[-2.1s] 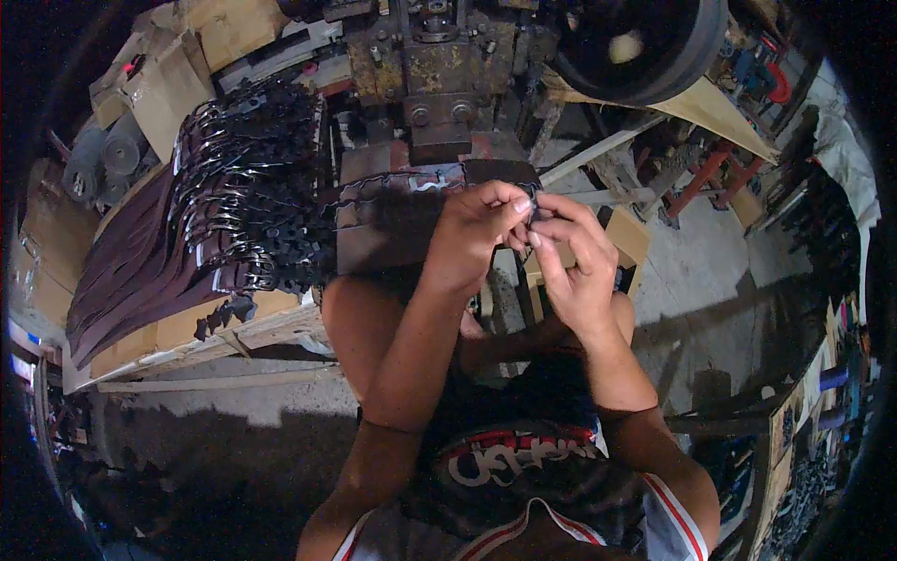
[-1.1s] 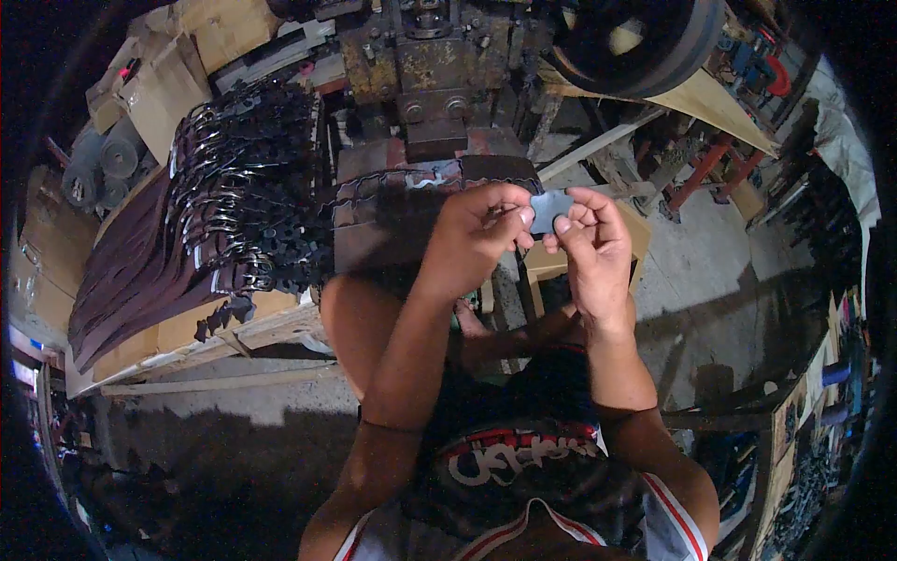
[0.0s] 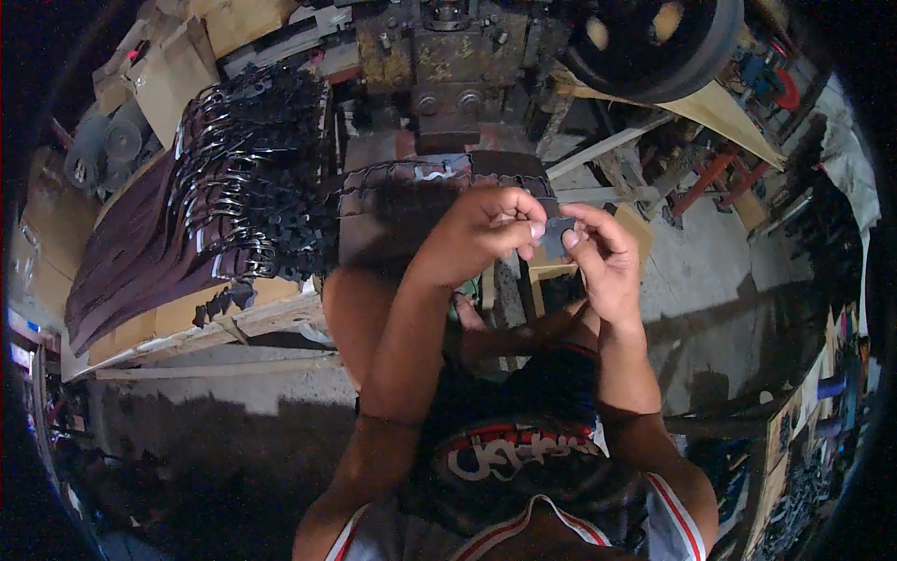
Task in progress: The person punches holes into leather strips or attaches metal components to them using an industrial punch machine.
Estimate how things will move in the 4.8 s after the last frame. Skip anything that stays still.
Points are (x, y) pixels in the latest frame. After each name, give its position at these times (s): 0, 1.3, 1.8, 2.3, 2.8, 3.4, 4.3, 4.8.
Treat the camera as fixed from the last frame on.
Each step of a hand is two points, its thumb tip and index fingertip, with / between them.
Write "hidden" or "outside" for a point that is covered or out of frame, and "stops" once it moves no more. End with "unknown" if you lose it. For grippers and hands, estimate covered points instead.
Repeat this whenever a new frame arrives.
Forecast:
small dark leather cutout: (556, 231) (519, 244) (211, 302) (214, 296) (191, 308) (209, 303) stops
blue cutting die: (496, 219) (496, 219) (496, 219) (496, 219) (496, 219) (494, 216) (574, 164) (550, 137)
brown leather sheet with cutouts: (413, 213) (413, 213) (413, 213) (413, 213) (413, 213) (413, 213) (443, 206) (446, 202)
left hand: (537, 228)/(544, 227) (508, 253)/(506, 240) (191, 302)/(189, 302) (195, 297)/(193, 294) (176, 318)/(177, 311) (247, 307)/(210, 301) (369, 170)/(345, 167) (415, 194)/(396, 154)
right hand: (565, 239)/(562, 210) (567, 249)/(562, 240) (584, 238)/(579, 232) (582, 238)/(580, 228) (505, 240)/(507, 184) (500, 237)/(502, 191) (587, 172)/(564, 168) (559, 145)/(545, 138)

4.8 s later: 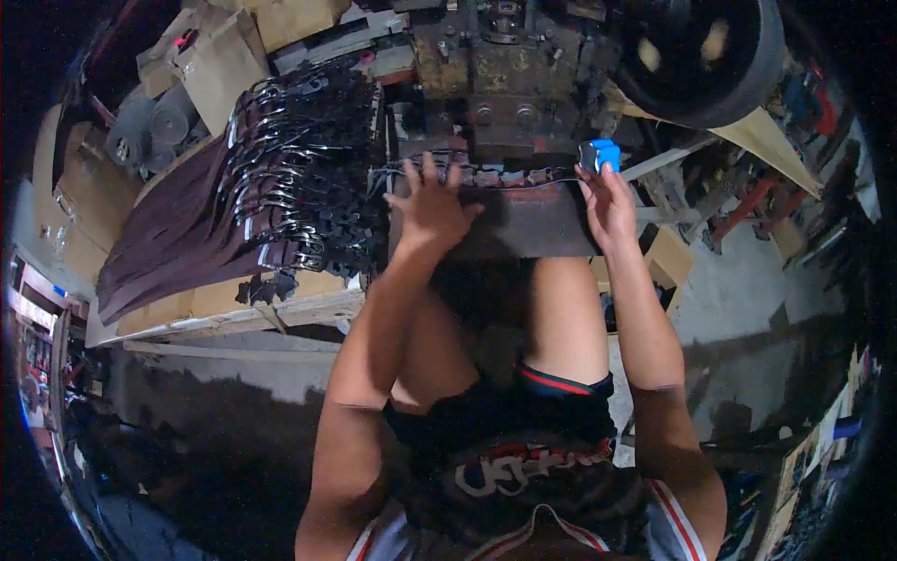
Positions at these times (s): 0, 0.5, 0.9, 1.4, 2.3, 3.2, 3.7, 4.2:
blue cutting die: (601, 156) (570, 169) (518, 168) (505, 164) stops
brown leather sheet with cutouts: (498, 213) (497, 215) (487, 211) (478, 216) (488, 217) stops
left hand: (467, 202)/(451, 162) (436, 201)/(422, 192) (428, 199)/(421, 194) (422, 203)/(422, 190) (447, 205)/(462, 180) (440, 201)/(453, 172) (433, 206)/(448, 180) (435, 208)/(447, 182)
right hand: (609, 164)/(595, 157) (576, 173)/(569, 171) (522, 176)/(526, 148) (513, 175)/(515, 151) (515, 177)/(514, 149) (537, 176)/(532, 144) (536, 182)/(535, 147) (517, 179)/(511, 153)

